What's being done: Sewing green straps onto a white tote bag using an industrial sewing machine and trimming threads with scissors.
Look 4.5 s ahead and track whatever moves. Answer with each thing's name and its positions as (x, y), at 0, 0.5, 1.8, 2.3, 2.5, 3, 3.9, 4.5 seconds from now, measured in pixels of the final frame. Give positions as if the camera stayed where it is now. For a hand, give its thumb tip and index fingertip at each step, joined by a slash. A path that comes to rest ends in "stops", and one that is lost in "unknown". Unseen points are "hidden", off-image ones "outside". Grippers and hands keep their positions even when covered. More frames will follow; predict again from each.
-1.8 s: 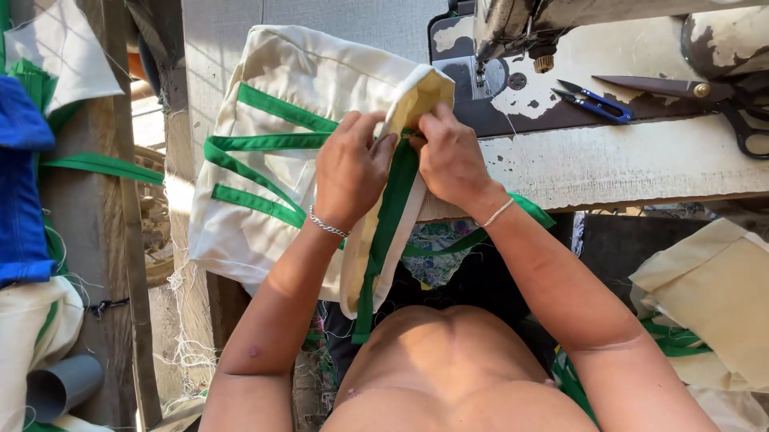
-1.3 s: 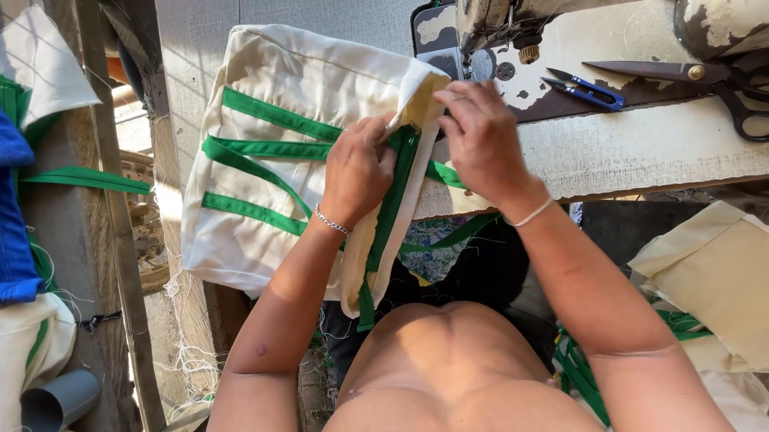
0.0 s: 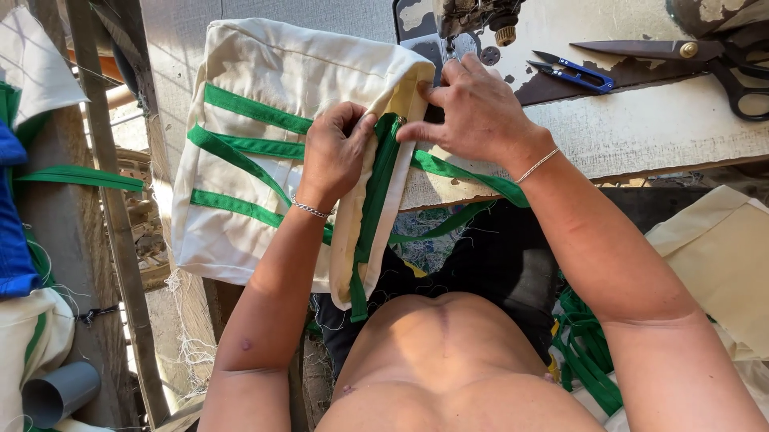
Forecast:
blue thread snips: (573, 72) (573, 72) (569, 68) (398, 116) (393, 118) (390, 119) (388, 103) (389, 109)
left hand: (372, 114)/(371, 129) (373, 121)/(371, 130) (362, 98)/(363, 117) (364, 102)/(369, 109) (364, 103)/(370, 112) (367, 103)/(374, 113) (379, 122)/(377, 107) (372, 112)/(377, 112)
right hand: (398, 140)/(427, 96) (398, 119)/(403, 128) (544, 67)/(565, 66) (385, 118)/(386, 107) (384, 121)/(383, 107) (384, 124)/(383, 109) (382, 107)/(383, 96) (384, 115)/(379, 100)

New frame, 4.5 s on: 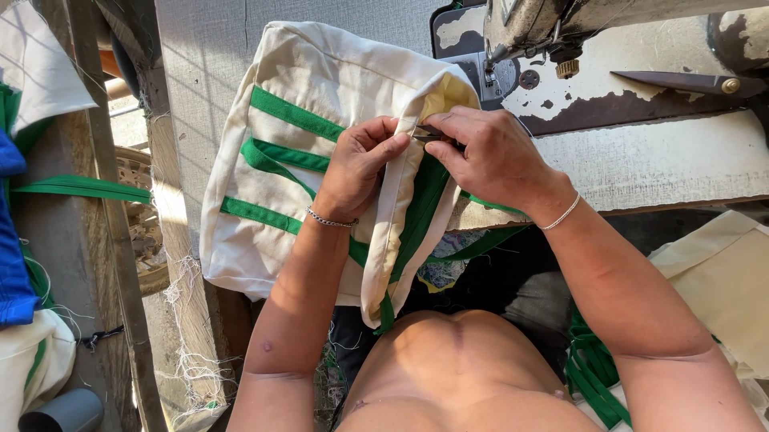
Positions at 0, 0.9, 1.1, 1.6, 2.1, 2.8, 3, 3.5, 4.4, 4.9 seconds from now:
blue thread snips: (435, 136) (439, 137) (437, 140) (429, 130) (424, 133) (436, 138) (436, 135) (432, 122) (447, 119) (485, 127)
left hand: (410, 135)/(413, 133) (411, 136)/(415, 132) (411, 136)/(415, 133) (413, 138)/(415, 131) (418, 141)/(419, 130) (399, 123)/(402, 139) (401, 129)/(400, 141) (423, 146)/(419, 131) (411, 141)/(421, 137) (406, 131)/(409, 136)
right hand: (427, 140)/(421, 123) (428, 143)/(420, 122) (426, 146)/(420, 125) (422, 136)/(418, 116) (417, 137)/(414, 126) (419, 144)/(420, 129) (417, 139)/(417, 128) (421, 127)/(421, 117) (426, 123)/(429, 114) (458, 146)/(462, 127)

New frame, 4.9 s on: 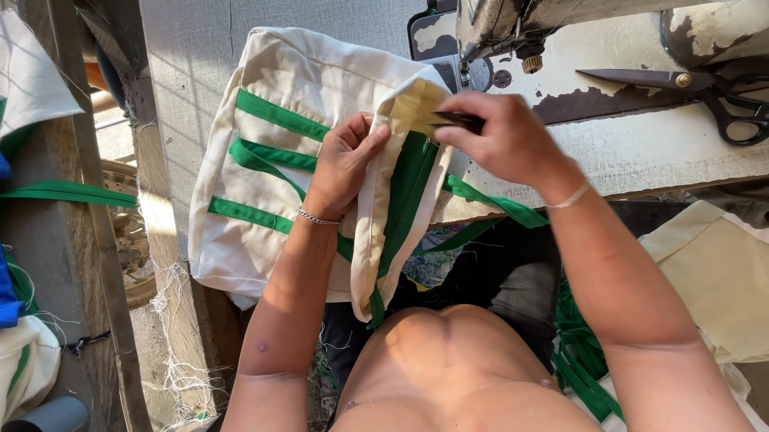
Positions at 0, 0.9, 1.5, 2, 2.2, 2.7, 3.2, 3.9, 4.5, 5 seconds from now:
white tote bag with green straps: (316, 164) (320, 171) (318, 165) (312, 165) (302, 163) (297, 161) (297, 161) (293, 154) stops
blue thread snips: (459, 120) (554, 107) stops
left hand: (386, 127)/(390, 132) (382, 118)/(397, 124) (395, 126)/(392, 125) (379, 116)/(377, 128) (379, 103)/(372, 113) (356, 107)/(366, 108) (376, 109)/(369, 108) (362, 99)/(357, 104) (359, 86)/(356, 95) (361, 80)/(351, 91)
right hand: (435, 139)/(438, 121) (391, 140)/(396, 132) (414, 132)/(415, 135) (402, 129)/(398, 127) (396, 115)/(408, 134) (382, 141)/(380, 140) (396, 124)/(423, 143) (405, 122)/(412, 140) (396, 115)/(396, 123) (367, 154)/(367, 151)

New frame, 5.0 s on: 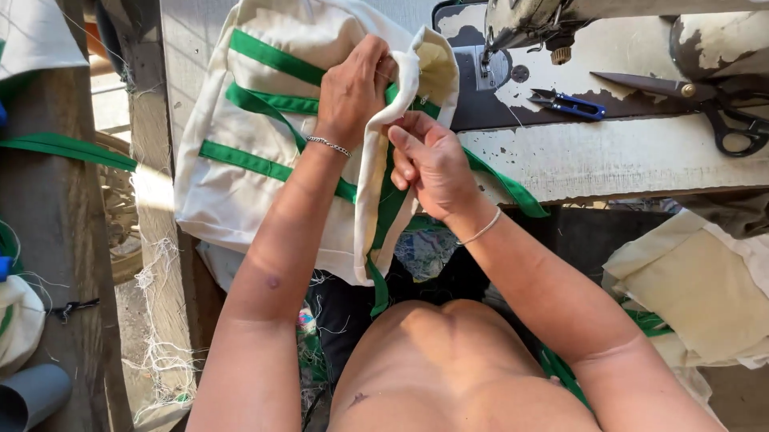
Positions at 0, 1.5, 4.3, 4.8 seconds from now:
white tote bag with green straps: (310, 126) (303, 137) (309, 127) (333, 152)
right hand: (392, 130)/(391, 128) (419, 142)/(405, 150) (396, 175)/(399, 173) (404, 162)/(402, 182)

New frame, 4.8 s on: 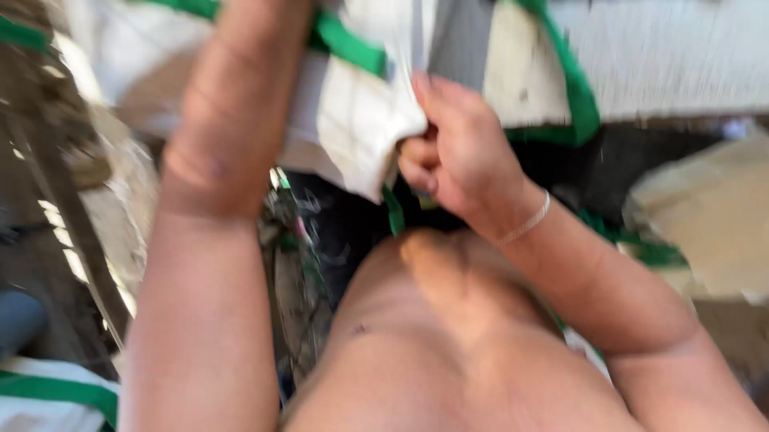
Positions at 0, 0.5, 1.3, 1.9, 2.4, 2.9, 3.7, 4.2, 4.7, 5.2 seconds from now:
white tote bag with green straps: (318, 60) outside (308, 97) outside outside outside outside outside stops
right hand: (419, 79)/(415, 109) (332, 15)/(332, 19) (463, 374)/(443, 372) (317, 48)/(281, 34) (290, 94)/(260, 61) (304, 92)/(299, 41) (275, 48)/(254, 47) (270, 47)/(277, 48) (264, 60)/(273, 54) (265, 54)/(279, 50)

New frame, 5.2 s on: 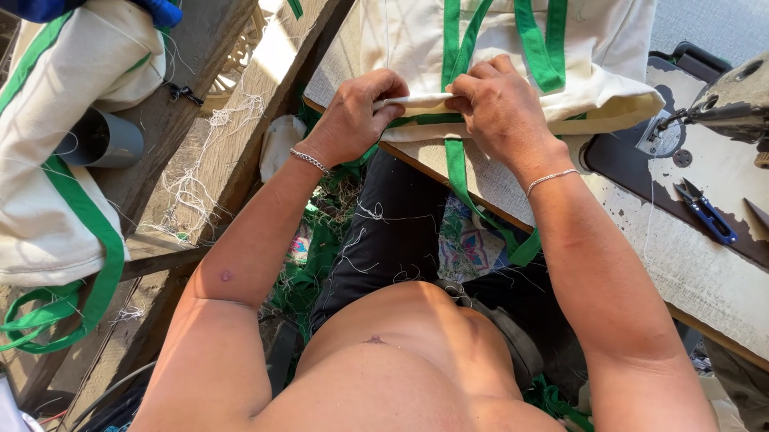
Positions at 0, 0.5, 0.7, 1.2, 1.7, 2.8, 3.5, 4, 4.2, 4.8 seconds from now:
white tote bag with green straps: (499, 46) (499, 40) (500, 39) (501, 38) (509, 7) (502, 26) (476, 21) outside (496, 123) (500, 119)
left hand: (402, 107)/(402, 101) (394, 96)/(400, 90) (398, 101)/(401, 86) (402, 80)/(397, 78) (417, 60)/(416, 44) (415, 93)/(425, 74) (357, 57)/(370, 31) unknown
right hand: (451, 98)/(458, 101) (449, 95)/(459, 97) (448, 89)/(460, 90) (435, 111)/(444, 113) (454, 120)/(458, 120) (443, 89)/(458, 65) (546, 124)/(535, 93) (459, 165)/(453, 164) (478, 245)/(477, 253) (635, 167)/(637, 165)

